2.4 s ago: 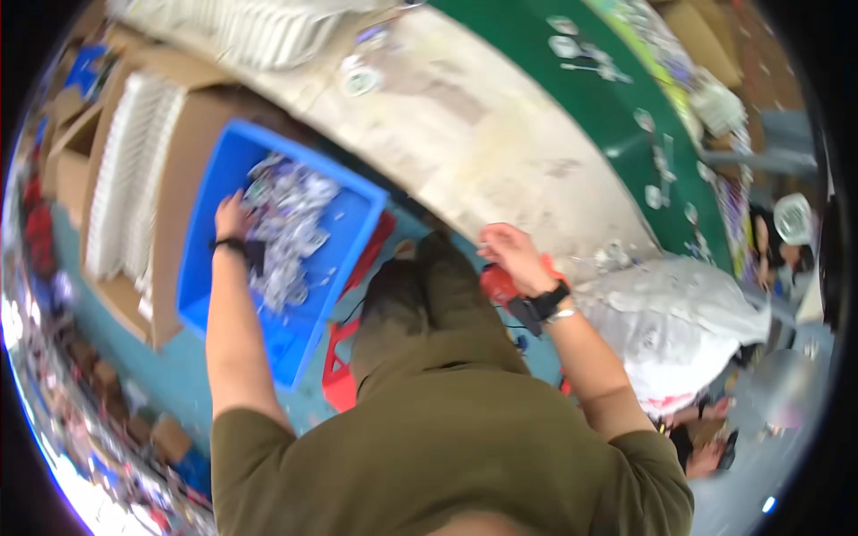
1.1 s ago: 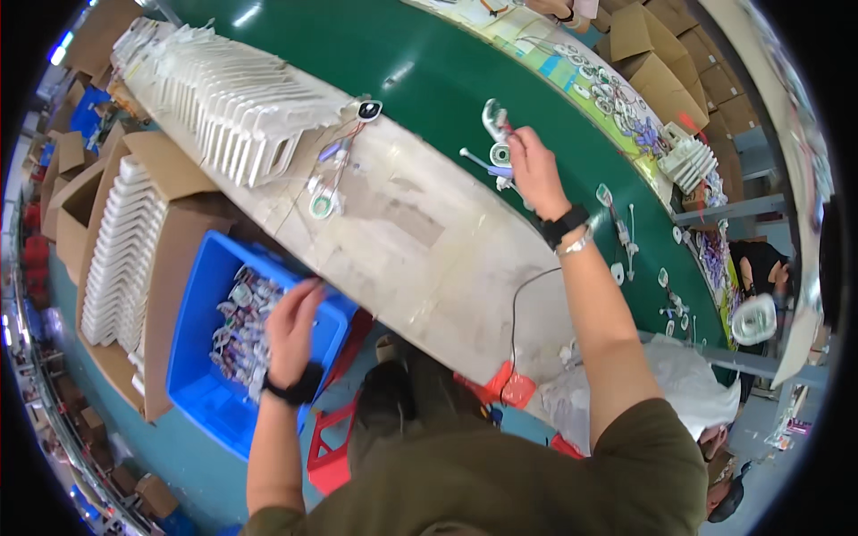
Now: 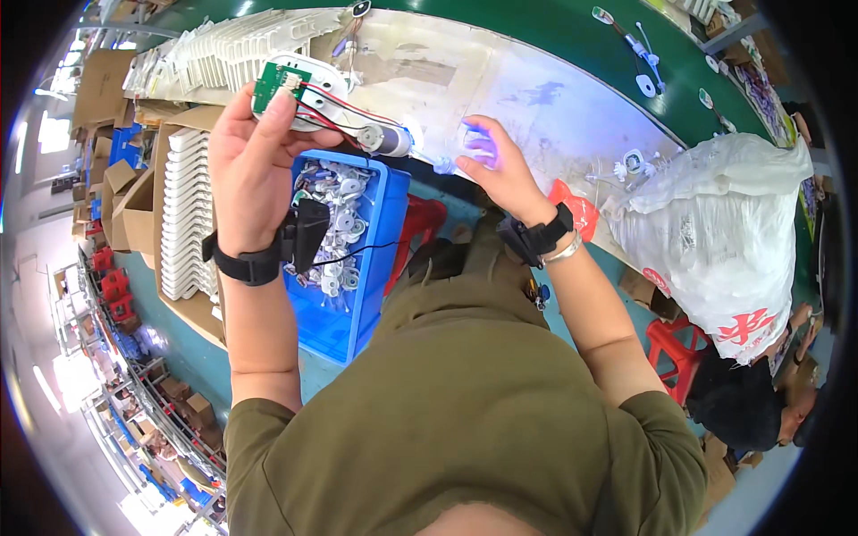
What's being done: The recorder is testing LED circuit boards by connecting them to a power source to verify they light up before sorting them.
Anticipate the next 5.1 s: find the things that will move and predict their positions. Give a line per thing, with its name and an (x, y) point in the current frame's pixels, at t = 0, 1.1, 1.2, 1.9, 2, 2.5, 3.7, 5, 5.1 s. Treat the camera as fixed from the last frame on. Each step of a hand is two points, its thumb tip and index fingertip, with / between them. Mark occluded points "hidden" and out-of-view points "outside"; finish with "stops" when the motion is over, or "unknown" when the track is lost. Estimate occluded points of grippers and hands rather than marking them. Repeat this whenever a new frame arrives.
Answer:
wired LED circuit board assembly: (375, 135) (304, 186) (305, 187) (323, 189) (323, 189) (328, 192) (364, 164) (332, 177) (323, 180)
left hand: (280, 99)/(298, 78) (177, 186)/(187, 166) (179, 185)/(188, 166) (204, 174)/(216, 157) (205, 174)/(218, 157) (215, 178)/(226, 159) (296, 145)/(290, 110) (245, 171)/(256, 158) (242, 175)/(253, 163)
right hand: (463, 156)/(470, 122) (470, 162)/(451, 147) (470, 165)/(452, 148) (483, 177)/(465, 155) (484, 177)/(467, 156) (485, 177)/(469, 156) (505, 156)/(490, 154) (499, 148)/(482, 144) (490, 150)/(473, 147)

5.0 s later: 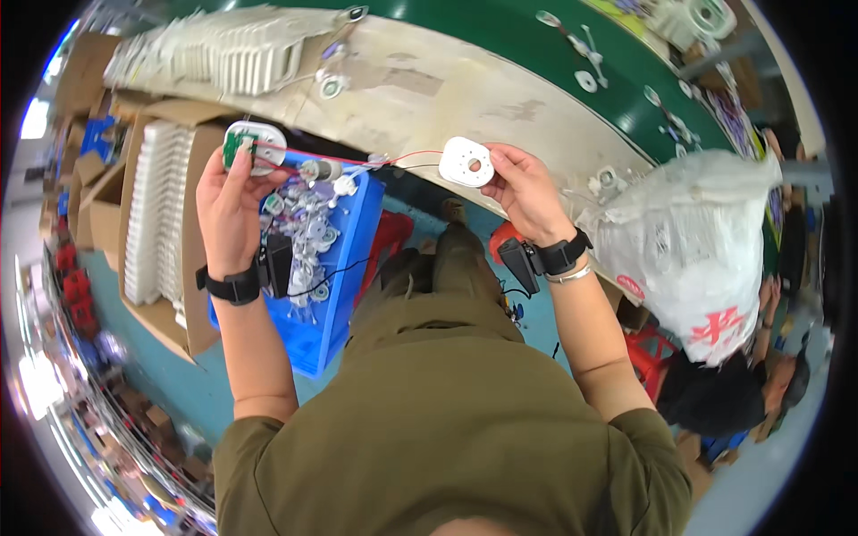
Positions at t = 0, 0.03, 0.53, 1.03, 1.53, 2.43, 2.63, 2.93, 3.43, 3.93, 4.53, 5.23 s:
wired LED circuit board assembly: (335, 167) (324, 170) (245, 249) hidden hidden hidden hidden hidden hidden hidden hidden hidden
wired LED circuit board assembly: (581, 48) (581, 48) (581, 48) (581, 48) (561, 32) (401, 93) (401, 118) (387, 112) (366, 107) (377, 116) (397, 87) (322, 141)
left hand: (242, 151)/(255, 140) (237, 156)/(250, 145) (215, 244)/(222, 236) (232, 214)/(235, 221) (347, 187)/(352, 187) (383, 77)/(396, 79) (373, 94)/(380, 93) (363, 73)/(376, 68) (296, 44)/(331, 46) (281, 53)/(332, 50) (294, 29)/(340, 20) (230, 101)/(249, 92)
right hand: (498, 155)/(479, 150) (488, 157)/(470, 153) (467, 196)/(459, 198) (489, 179)/(482, 181) (546, 34)/(558, 28) (426, 122)/(431, 108) (418, 160)/(423, 128) (430, 174)/(433, 129) (456, 147)/(460, 119) (433, 219)/(438, 191) (391, 167)/(397, 132) (454, 209)/(434, 176)

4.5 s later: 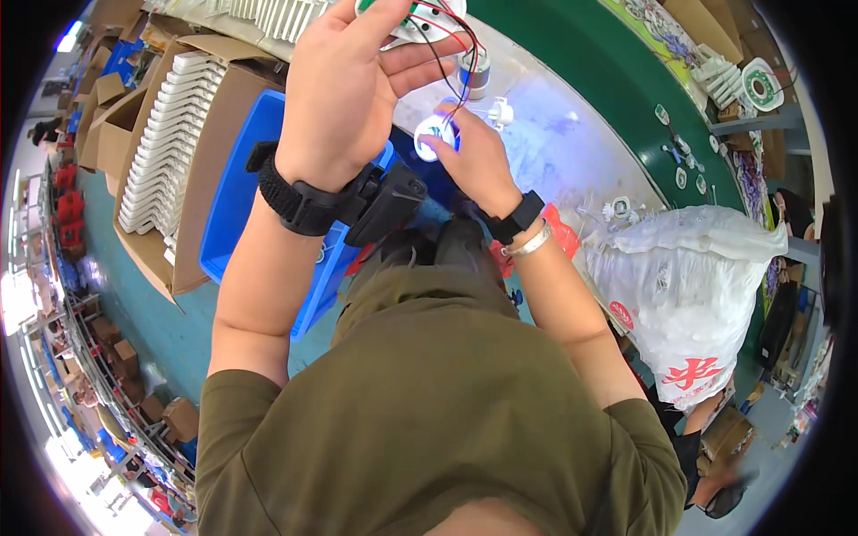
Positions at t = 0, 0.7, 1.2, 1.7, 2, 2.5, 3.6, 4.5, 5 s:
wired LED circuit board assembly: (463, 70) (381, 105) (380, 105) (365, 113) (358, 124) (339, 130) (236, 235) hidden hidden
wired LED circuit board assembly: (680, 149) (680, 149) (680, 149) (680, 149) (680, 149) (680, 149) (680, 149) (680, 149) (651, 113)
left hand: outside (291, 38)/(311, 36) (268, 53)/(283, 53) (253, 69)/(269, 65) (272, 82)/(287, 80) (283, 91)/(304, 90) (227, 236)/(235, 230) (321, 157)/(324, 158) (333, 158)/(337, 161)
right hand: (426, 145)/(439, 112) (484, 200)/(470, 163) (460, 202)/(503, 139) (456, 202)/(492, 133) (461, 199)/(495, 142) (459, 202)/(487, 149) (405, 232)/(398, 205) (545, 133)/(549, 128) (646, 106)/(653, 107)

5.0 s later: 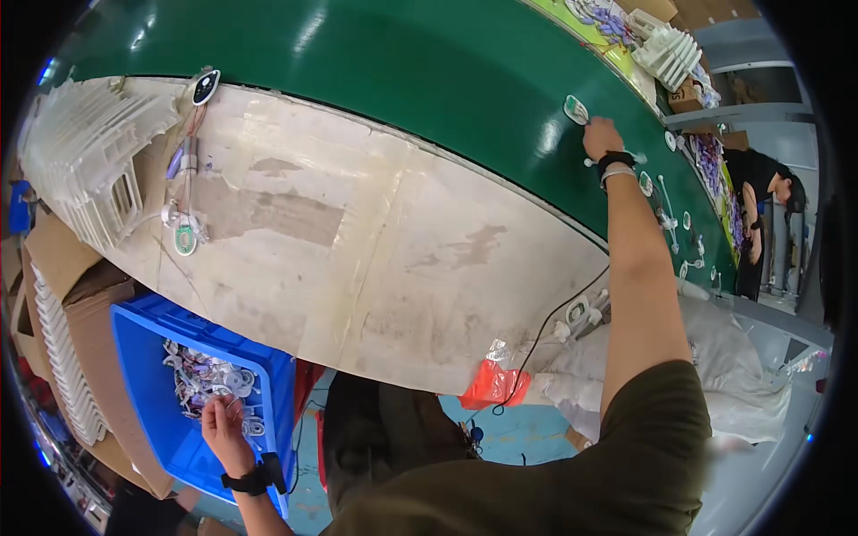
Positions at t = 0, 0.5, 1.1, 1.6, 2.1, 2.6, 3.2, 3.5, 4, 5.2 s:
wired LED circuit board assembly: (594, 134) (446, 251) outside outside outside hidden hidden hidden outside outside
left hand: (214, 402)/(220, 396) (239, 408)/(249, 373) outside unknown
right hand: (587, 127)/(595, 123) (465, 224)/(464, 220) outside/(311, 527) (356, 495)/(345, 457) (337, 529)/(304, 495) (405, 529)/outside outside outside outside (321, 514)/(309, 503)

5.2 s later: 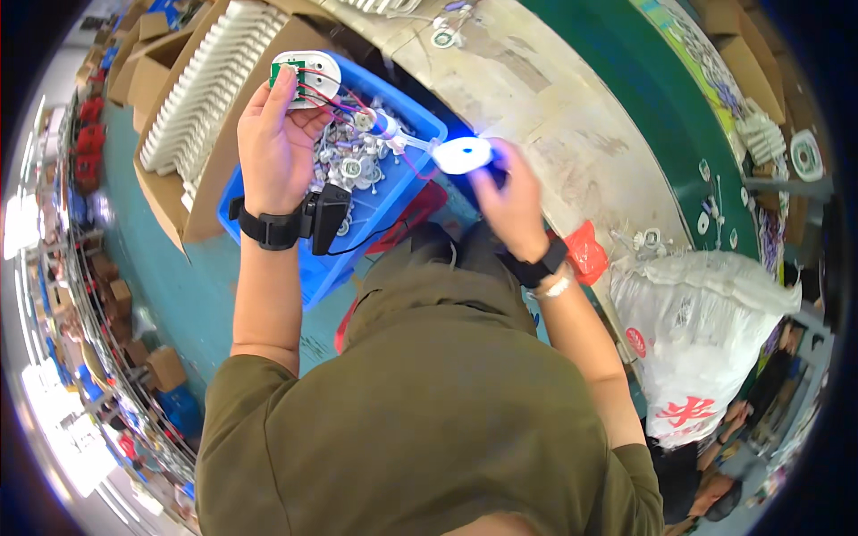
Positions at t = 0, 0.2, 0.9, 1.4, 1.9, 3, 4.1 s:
wired LED circuit board assembly: (375, 123) (293, 164) hidden hidden hidden hidden hidden
wired LED circuit board assembly: (709, 202) (709, 202) (709, 202) (709, 202) (703, 177) (562, 126) (539, 83)
left hand: (278, 78)/(297, 75) (234, 149)/(247, 144) (252, 178)/(259, 182) (403, 138)/(406, 141) (424, 158)/(425, 161) (533, 112)/(529, 115) outside
right hand: (479, 175)/(492, 148) (456, 196)/(461, 173) (549, 207)/(549, 201) (621, 153)/(622, 151) (701, 178)/(709, 169) (536, 147)/(541, 136) (506, 142)/(488, 127)

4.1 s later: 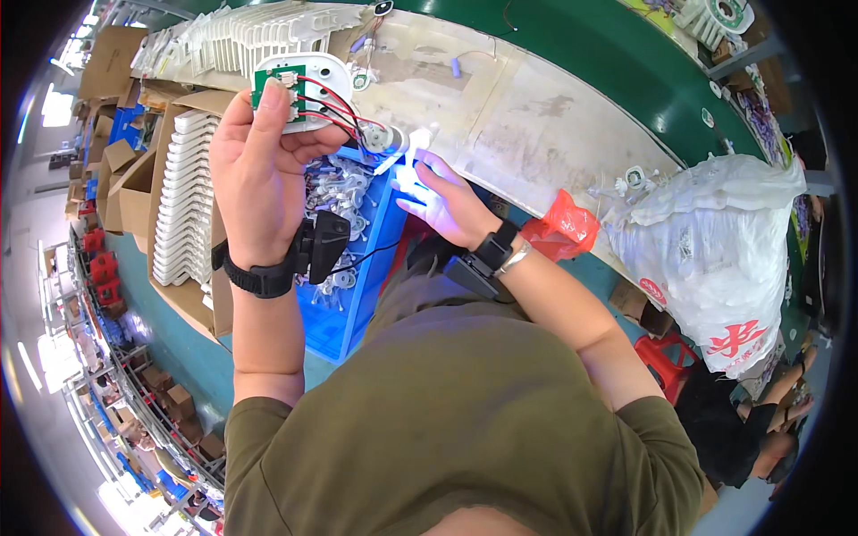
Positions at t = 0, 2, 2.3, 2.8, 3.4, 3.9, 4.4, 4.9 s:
wired LED circuit board assembly: (365, 131) (265, 182) (282, 177) (252, 265) hidden hidden hidden hidden
left hand: (262, 91)/(293, 85) (227, 156)/(244, 153) (229, 158)/(247, 152) (233, 266)/(244, 257) (259, 257)/(262, 260) (405, 236)/(410, 237) (390, 218)/(396, 219) (399, 225)/(403, 226)
right hand: (423, 165)/(410, 155) (450, 197)/(449, 153) (448, 202)/(446, 164) (448, 218)/(441, 207) (482, 190)/(479, 186) (489, 52)/(508, 50) (504, 72)/(505, 70) (488, 42)/(489, 41)

